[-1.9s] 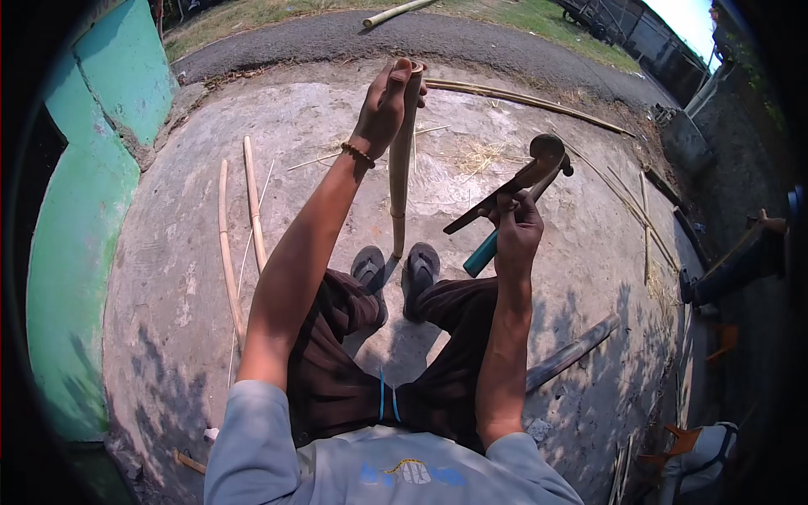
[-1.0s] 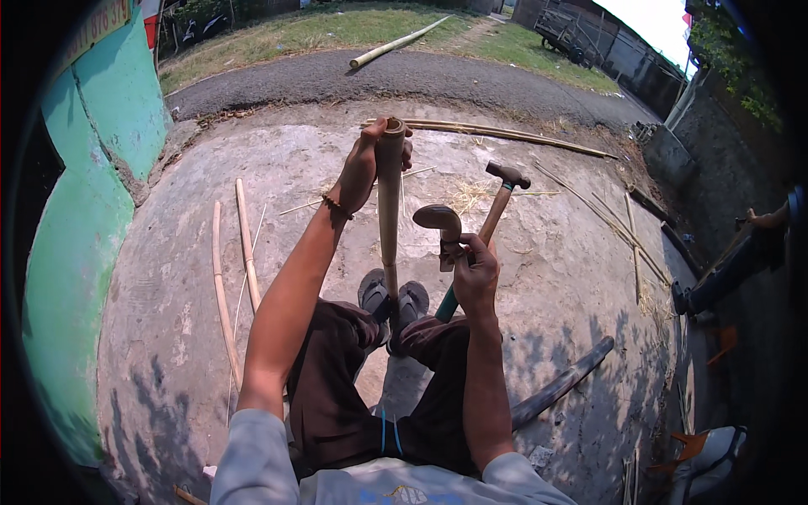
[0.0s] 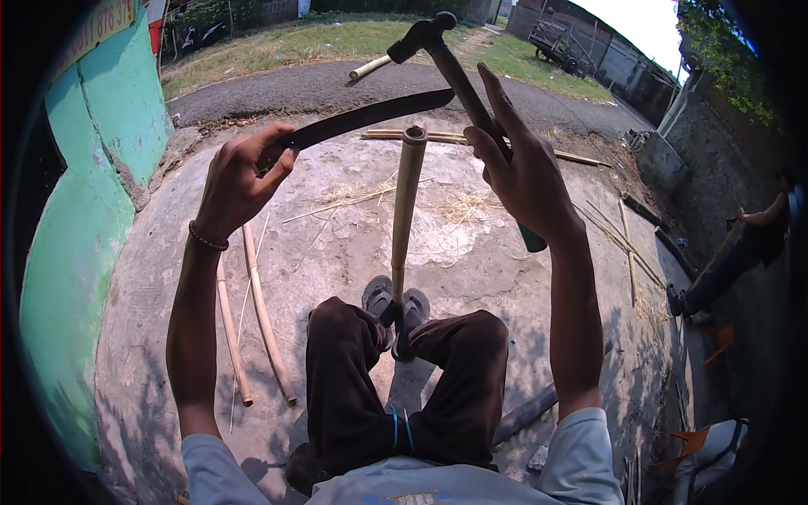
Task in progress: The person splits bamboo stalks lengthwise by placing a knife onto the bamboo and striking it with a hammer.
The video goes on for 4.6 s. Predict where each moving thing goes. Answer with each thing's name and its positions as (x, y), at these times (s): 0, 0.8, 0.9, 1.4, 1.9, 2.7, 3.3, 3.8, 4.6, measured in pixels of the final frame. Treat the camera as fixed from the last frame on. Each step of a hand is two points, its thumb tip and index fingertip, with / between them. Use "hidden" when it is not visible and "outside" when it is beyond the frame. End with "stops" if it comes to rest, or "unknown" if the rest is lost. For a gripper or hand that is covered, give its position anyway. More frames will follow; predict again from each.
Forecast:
long knife with curved wooden handle: (347, 121) (362, 136) (367, 136) (374, 134) (380, 135) (386, 133) (373, 140) (385, 139) (377, 143)
ball-peen hammer with green grip: (477, 111) (494, 141) (494, 132) (501, 129) (505, 123) (519, 123) (499, 142) (514, 153) (520, 123)
left hand: (292, 146)/(289, 130) (314, 158)/(311, 143) (317, 159)/(313, 145) (320, 157)/(319, 141) (332, 154)/(327, 139) (344, 153)/(340, 135) (337, 157)/(335, 139) (345, 157)/(343, 135) (334, 166)/(330, 146)
right hand: (470, 134)/(482, 75) (494, 164)/(493, 126) (494, 146)/(489, 97) (506, 144)/(495, 104) (503, 147)/(501, 101) (520, 140)/(515, 97) (500, 158)/(491, 110) (514, 161)/(505, 114) (504, 153)/(496, 107)

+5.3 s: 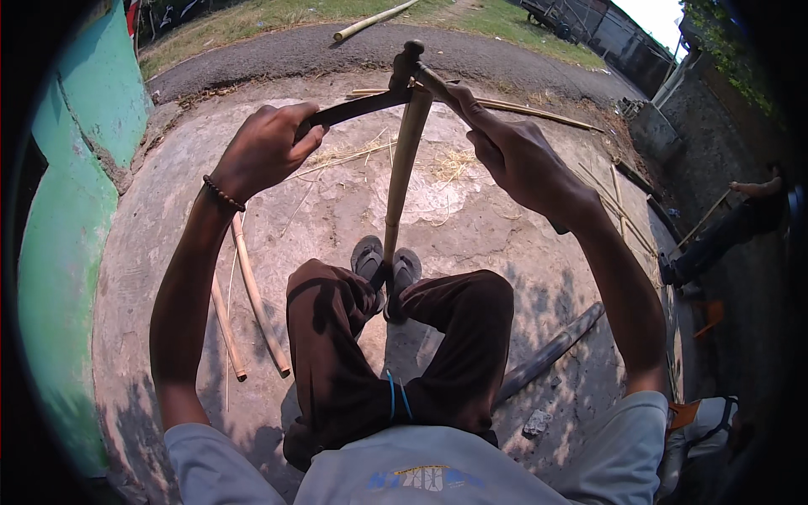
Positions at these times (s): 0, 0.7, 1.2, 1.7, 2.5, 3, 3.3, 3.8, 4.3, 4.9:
bamboo stalk: (400, 177) (394, 166) (399, 163) (399, 165) (388, 168) (391, 169) (387, 169) (399, 172) (385, 166) (385, 170)
long knife with curved wooden handle: (360, 107) (354, 108) (356, 108) (355, 111) (344, 121) (354, 116) (352, 118) (375, 123) (360, 123) (355, 130)
ball-peen hammer with green grip: (465, 111) (501, 92) (520, 83) (530, 96) (471, 113) (513, 96) (526, 102) (468, 105) (459, 103) (434, 126)
left hand: (319, 123)/(307, 116) (313, 132)/(299, 116) (319, 127)/(298, 127) (316, 127)/(295, 127) (307, 135)/(292, 131) (316, 135)/(302, 131) (316, 135)/(303, 128) (345, 139)/(335, 132) (334, 139)/(322, 140) (333, 146)/(320, 147)
right hand: (475, 127)/(465, 72) (494, 121)/(499, 66) (514, 84)/(514, 82) (497, 97)/(500, 93) (470, 116)/(481, 115) (485, 115)/(489, 118) (501, 85)/(497, 87) (459, 137)/(471, 137) (460, 117)/(471, 120) (442, 130)/(455, 130)

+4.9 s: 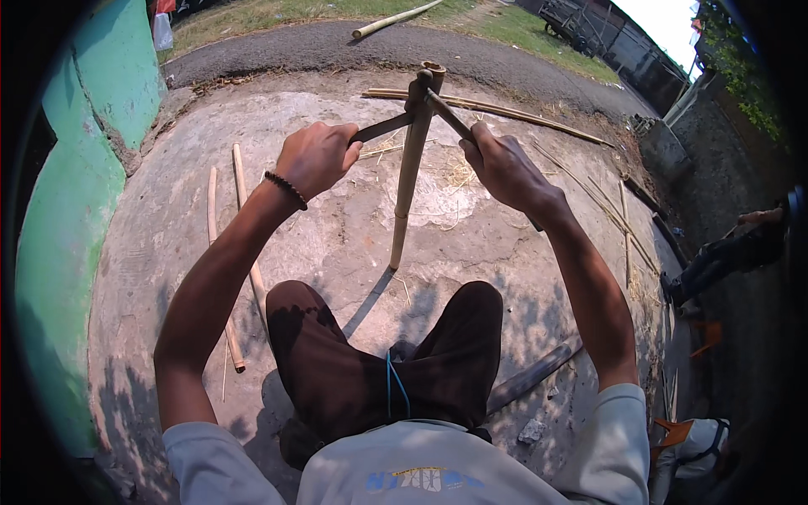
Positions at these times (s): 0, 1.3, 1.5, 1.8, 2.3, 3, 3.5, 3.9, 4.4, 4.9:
bamboo stalk: (409, 170) (415, 170) (423, 175) (421, 175) (408, 170) (403, 163) (396, 163) (387, 163) (403, 166) (419, 168)
long knife with curved wooden handle: (383, 128) (393, 134) (400, 143) (397, 146) (373, 138) (367, 137) (359, 143) (351, 140) (369, 152) (390, 159)
ball-peen hammer with green grip: (463, 131) (518, 81) (459, 150) (474, 149) (550, 103) (511, 113) (546, 99) (474, 178) (460, 166) (449, 179)
left hand: (359, 141)/(345, 141) (364, 155)/(354, 151) (376, 157)/(366, 152) (366, 161)/(355, 157) (337, 155)/(325, 152) (338, 151)/(327, 148) (333, 158)/(318, 157) (322, 158)/(304, 157) (332, 165)/(319, 162) (359, 177)/(347, 173)
right hand: (471, 136)/(483, 137) (508, 104)/(513, 109) (473, 156)/(481, 158) (472, 150)/(484, 156) (536, 112)/(532, 123) (504, 123)/(503, 129) (538, 108)/(531, 119) (475, 177)/(480, 184) (455, 164)/(460, 175) (451, 173)/(458, 178)

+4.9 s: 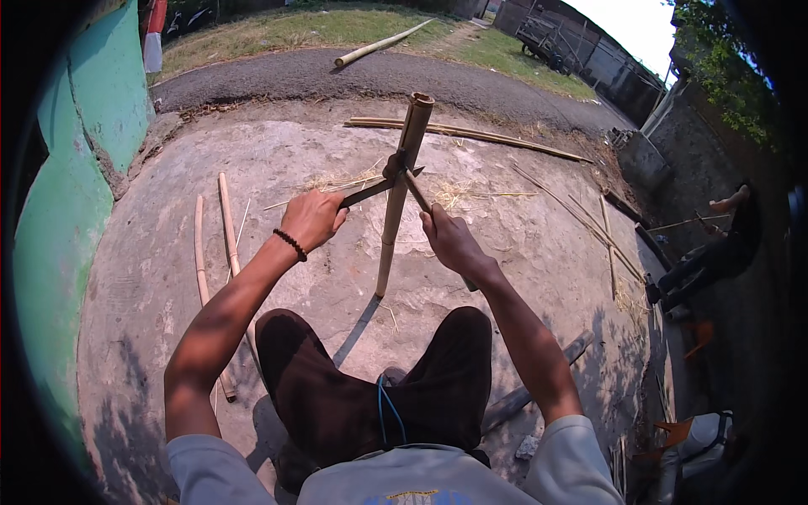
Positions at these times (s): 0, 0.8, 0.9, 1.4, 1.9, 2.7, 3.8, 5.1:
bamboo stalk: (396, 199) (381, 199) (386, 200) (403, 202) (402, 204) (394, 203) (396, 214) (372, 207)
long knife with curved wooden handle: (367, 192) (358, 189) (363, 189) (380, 200) (375, 206) (365, 205) (367, 221) (340, 222)
ball-peen hammer with green grip: (425, 208) (459, 166) (492, 121) (483, 139) (470, 159) (442, 226) (423, 228) (458, 237)
left hand: (339, 210)/(327, 207) (332, 209)/(324, 207) (341, 207)/(331, 205) (357, 216)/(348, 213) (349, 222)/(338, 218) (343, 219)/(330, 213) (350, 233)/(342, 228) (313, 234)/(303, 231)
right hand: (427, 203)/(434, 207) (455, 179)/(461, 191) (464, 148)/(466, 162) (466, 164)/(467, 172) (452, 185)/(459, 190) (442, 229)/(447, 239) (429, 222)/(437, 232) (455, 243)/(455, 249)

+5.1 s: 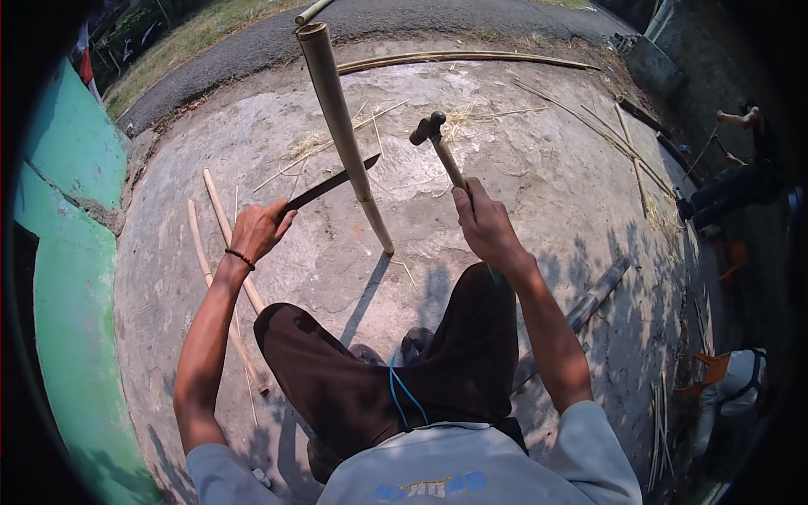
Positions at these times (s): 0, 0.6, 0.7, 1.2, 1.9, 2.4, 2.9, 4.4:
bamboo stalk: (353, 162) (370, 164) (362, 160) (378, 164) (347, 160) (421, 159) (415, 154) (416, 152)
long knife with curved wooden handle: (321, 188) (334, 192) (330, 193) (341, 204) (336, 204) (400, 205) (397, 205) (392, 210)
ball-peen hammer with green grip: (458, 181) (424, 193) (427, 208) (422, 201) (438, 200) (452, 196) (450, 195) (445, 203)
left hand: (294, 210)/(283, 209) (306, 211)/(295, 210) (303, 214)/(292, 214) (309, 217)/(299, 215) (328, 229)/(319, 233) (396, 228)/(390, 219) (391, 230)/(389, 213) (387, 235)/(383, 229)
right hand: (455, 189)/(458, 195) (425, 190)/(434, 191) (422, 210)/(432, 209) (417, 202)/(426, 206) (432, 209)/(434, 209) (454, 203)/(459, 212) (452, 198)/(462, 214) (446, 211)/(458, 222)

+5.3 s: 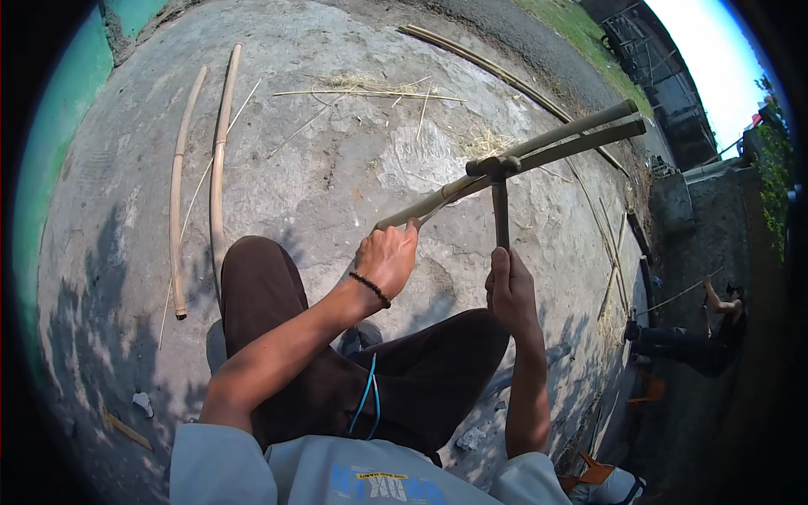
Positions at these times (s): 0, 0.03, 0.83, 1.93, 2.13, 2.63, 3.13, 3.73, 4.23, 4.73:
bamboo stalk: (480, 178) (480, 172) (445, 144) (412, 122) (392, 115) (406, 125) (414, 136) (433, 143) (453, 155) (448, 165)
long knife with curved wooden handle: (429, 213) (427, 211) (400, 188) (369, 161) (359, 158) (363, 163) (367, 161) (382, 170) (386, 180) (394, 181)
ball-peen hammer with green grip: (502, 234) (525, 225) (509, 207) (441, 236) (440, 232) (448, 225) (454, 214) (470, 227) (474, 235) (484, 229)
left hand: (404, 235)/(404, 224) (403, 236)/(403, 223) (379, 217)/(377, 204) (346, 170)/(313, 169) (340, 168)/(299, 169) (331, 171)/(310, 165) (338, 168)/(314, 164) (348, 175)/(325, 169) (353, 184)/(330, 176) (359, 179)/(336, 171)
right hand: (496, 247)/(490, 266) (518, 244)/(507, 262) (508, 219)/(495, 239) (432, 237)/(422, 245) (435, 240)/(428, 240) (447, 239)/(444, 234) (460, 225)/(464, 215) (466, 238)/(468, 243) (471, 242)/(468, 253) (482, 236)/(475, 253)

